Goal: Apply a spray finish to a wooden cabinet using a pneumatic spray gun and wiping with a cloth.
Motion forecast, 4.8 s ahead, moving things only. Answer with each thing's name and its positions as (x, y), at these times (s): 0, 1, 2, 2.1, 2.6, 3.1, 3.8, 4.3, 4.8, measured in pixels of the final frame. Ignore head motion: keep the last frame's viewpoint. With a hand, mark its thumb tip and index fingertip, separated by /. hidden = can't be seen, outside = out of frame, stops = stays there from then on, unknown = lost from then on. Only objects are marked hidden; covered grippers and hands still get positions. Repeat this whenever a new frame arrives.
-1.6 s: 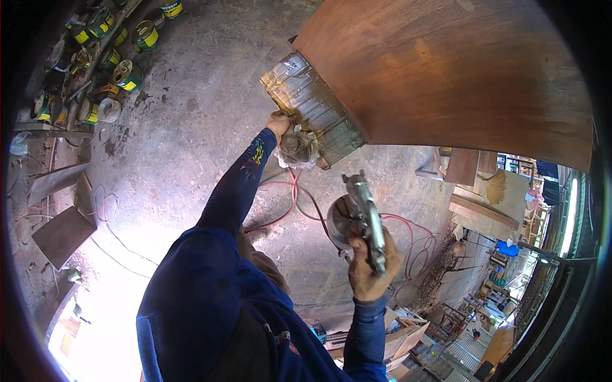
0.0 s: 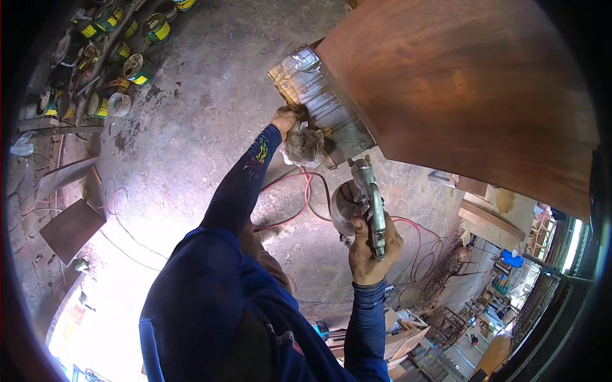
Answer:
metal spray gun with cup: (361, 203) (430, 276) (213, 291) (197, 299) hidden outside (164, 239) (216, 166) (251, 150)
stained taped cardboard sheet: (320, 105) (166, 155) (180, 54) (189, 48) (144, 90) (155, 75) (193, 34) (204, 33) (193, 32)
crumpled stained cloth: (304, 145) (172, 190) (140, 77) (145, 72) (103, 110) (116, 85) (153, 28) (162, 24) (154, 22)
red air hose: (308, 196) (319, 320) (213, 174) (193, 162) hidden (29, 241) (209, 54) (250, 68) (260, 61)
left hand: (304, 110)/(305, 110) (157, 170)/(154, 165) (164, 51)/(165, 49) (168, 46)/(168, 44) (126, 93)/(127, 90) (139, 74)/(139, 71) (180, 28)/(182, 24) (189, 26)/(192, 21) (181, 21)/(182, 19)
right hand: (349, 219)/(372, 207) (399, 292)/(437, 281) (180, 301)/(238, 308) (164, 308)/(216, 312) unknown

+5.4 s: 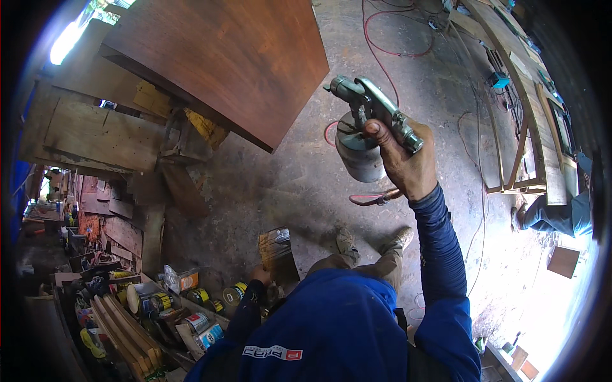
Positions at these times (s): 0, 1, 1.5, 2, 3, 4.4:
metal spray gun with cup: (368, 122) (368, 124) (362, 112) (354, 148) (412, 131) outside
stained taped cardboard sheet: (278, 255) (279, 255) (282, 255) (282, 254) (297, 243) (336, 253)
crumpled stained cloth: (274, 293) (276, 291) (279, 291) (279, 291) (294, 281) (357, 289)
red air hose: (330, 136) (366, 52) (304, 155) (310, 154) (356, 127) (463, 56)
left hand: (273, 268)/(266, 268) (271, 269)/(267, 267) (273, 270)/(271, 268) (273, 270)/(272, 268) (289, 258)/(288, 260) (336, 267)/(335, 269)
right hand: (365, 127)/(370, 124) (367, 150)/(376, 134) (364, 134)/(371, 127) (354, 167)/(362, 152) (415, 134)/(423, 131) outside

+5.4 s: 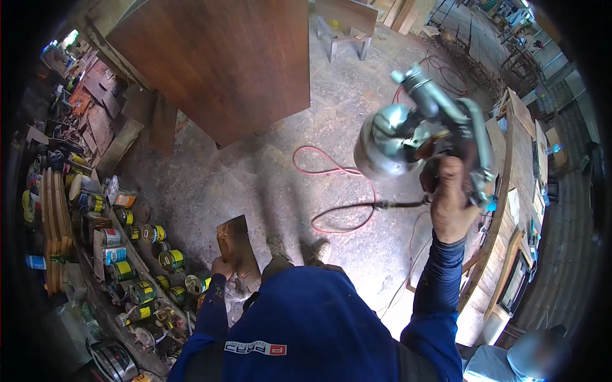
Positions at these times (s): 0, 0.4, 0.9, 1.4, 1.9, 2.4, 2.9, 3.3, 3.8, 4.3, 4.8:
metal spray gun with cup: (426, 129) (377, 176) (427, 75) (324, 138) (113, 206) (117, 238) (192, 258) (165, 226) (183, 242) (218, 236) (245, 231)
stained taped cardboard sheet: (238, 249) (241, 250) (230, 250) (200, 238) (188, 241) (192, 245) (187, 248) (187, 246) (187, 247) (182, 246) (155, 236)
crumpled stained cloth: (236, 289) (240, 291) (232, 290) (195, 271) (181, 275) (187, 278) (181, 281) (183, 278) (181, 279) (171, 278) (141, 270)
red air hose: (339, 170) (332, 175) (323, 195) (217, 206) (112, 219) (123, 222) (164, 212) (148, 219) (162, 221) (231, 206) (288, 205)
left hand: (229, 262)/(228, 260) (235, 264)/(232, 261) (227, 265)/(224, 264) (192, 248)/(191, 246) (180, 251)/(179, 251) (185, 255)/(185, 254) (179, 258)/(180, 256) (178, 258)/(178, 258) (177, 256)/(179, 256) (171, 257)/(170, 256) (143, 246)/(143, 245)
right hand: (439, 155)/(434, 144) (378, 174)/(386, 176) (452, 80)/(437, 79) (351, 133)/(346, 146) (98, 248)/(136, 202) (100, 294)/(139, 251) (184, 271)/(208, 267) (157, 251)/(183, 234) (175, 267)/(200, 254) (213, 237)/(224, 235) (239, 232)/(248, 229)

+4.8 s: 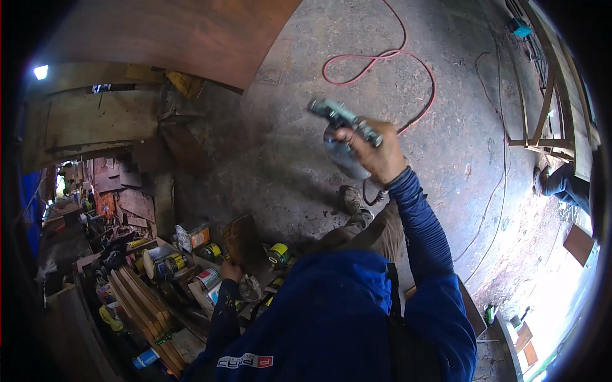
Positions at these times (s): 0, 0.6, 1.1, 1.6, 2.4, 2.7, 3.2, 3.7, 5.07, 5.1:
metal spray gun with cup: (344, 132) (368, 106) (398, 54) (440, 4) outside hidden outside hidden (299, 159) (277, 158)
stained taped cardboard sheet: (244, 243) (252, 236) (267, 237) (292, 206) (301, 225) (306, 228) (310, 241) (305, 216) (272, 228) (275, 227)
crumpled stained cloth: (250, 287) (255, 283) (273, 290) (309, 257) (319, 271) (324, 271) (327, 265) (329, 260) (286, 266) (287, 265)
red air hose: (375, 58) (395, 44) (412, 15) outside outside hidden outside outside (216, 100) (197, 108)
left hand: (238, 262)/(237, 260) (244, 258)/(244, 257) (260, 260)/(258, 261) (287, 233)/(284, 230) (296, 248)/(297, 246) (303, 251)/(301, 251) (307, 264)/(305, 264) (305, 242)/(303, 244) (268, 241)/(269, 242) (270, 240)/(270, 241)
right hand: (338, 137)/(345, 130) (363, 107)/(369, 104) (395, 53)/(396, 49) (444, 8)/(436, 2) outside unknown

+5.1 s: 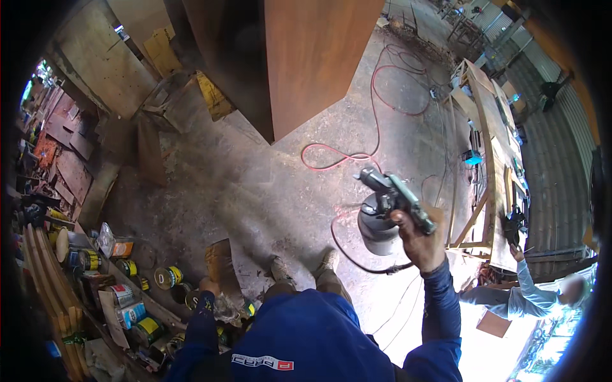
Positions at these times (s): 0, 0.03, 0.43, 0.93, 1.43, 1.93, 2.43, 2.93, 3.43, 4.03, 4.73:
metal spray gun with cup: (388, 207) (392, 203) (432, 138) (345, 211) (373, 177) (399, 162) (409, 152) (490, 92) (405, 178) (346, 231) (336, 240)
stained taped cardboard sheet: (223, 267) (226, 267) (242, 262) (223, 272) (206, 270) (212, 254) (219, 263) (224, 258) (215, 242) (219, 188) (246, 175)
crumpled stained cloth: (228, 307) (230, 306) (239, 304) (230, 309) (218, 314) (222, 299) (226, 291) (230, 283) (234, 276) (215, 213) (217, 29)
red air hose: (348, 157) (345, 155) (311, 160) (328, 155) (354, 152) (381, 143) (389, 141) (456, 120) (363, 137) (326, 136) (338, 134)
left hand: (216, 279)/(215, 279) (218, 278)/(217, 279) (233, 271)/(230, 272) (217, 283)/(215, 285) (206, 285)/(204, 285) (213, 268)/(208, 268) (226, 280)/(218, 279) (230, 276)/(221, 274) (208, 258)/(205, 256) (199, 189)/(200, 193) outside
right hand: (390, 215)/(402, 215) (399, 213)/(408, 209) (486, 194)/(473, 129) (345, 213)/(352, 214) (377, 172)/(378, 180) (400, 152)/(398, 160) (409, 146)/(409, 153) (508, 113)/(490, 104) (407, 179)/(410, 168) (358, 216)/(348, 231) (347, 228)/(334, 237)

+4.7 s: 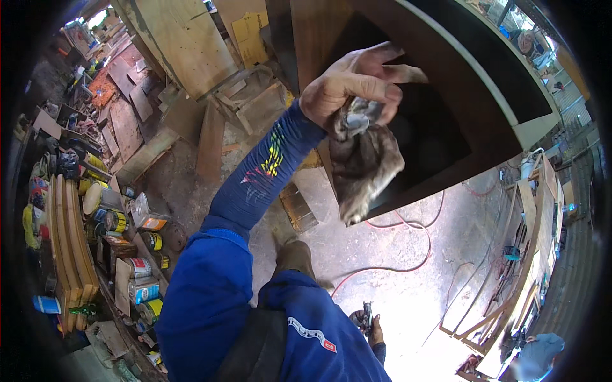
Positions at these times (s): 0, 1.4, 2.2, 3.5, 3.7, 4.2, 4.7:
metal spray gun with cup: (364, 320) (413, 288) (347, 257) (398, 251) (413, 254) (436, 259) (434, 198)
stained taped cardboard sheet: (297, 206) (297, 206) (287, 208) (336, 182) (369, 154) (372, 114) (374, 112)
crumpled stained cloth: (363, 158) (511, 179) (294, 251) (373, 227) (419, 186) (418, 136) (370, 158)
red air hose: (409, 223) (435, 225) (368, 204) (422, 201) (445, 214) (437, 200) (461, 209)
left hand: (392, 88)/(419, 65) (532, 148)/(536, 136) (298, 231)/(287, 235) (362, 191)/(366, 194) (398, 156)/(406, 157) (404, 113)/(411, 116) (363, 133)/(370, 136)
right hand: (378, 316)/(363, 315) (408, 294)/(414, 288) (350, 261)/(355, 261) (394, 262)/(399, 247) (415, 264)/(420, 253) (434, 266)/(438, 260) (439, 198)/(437, 204)

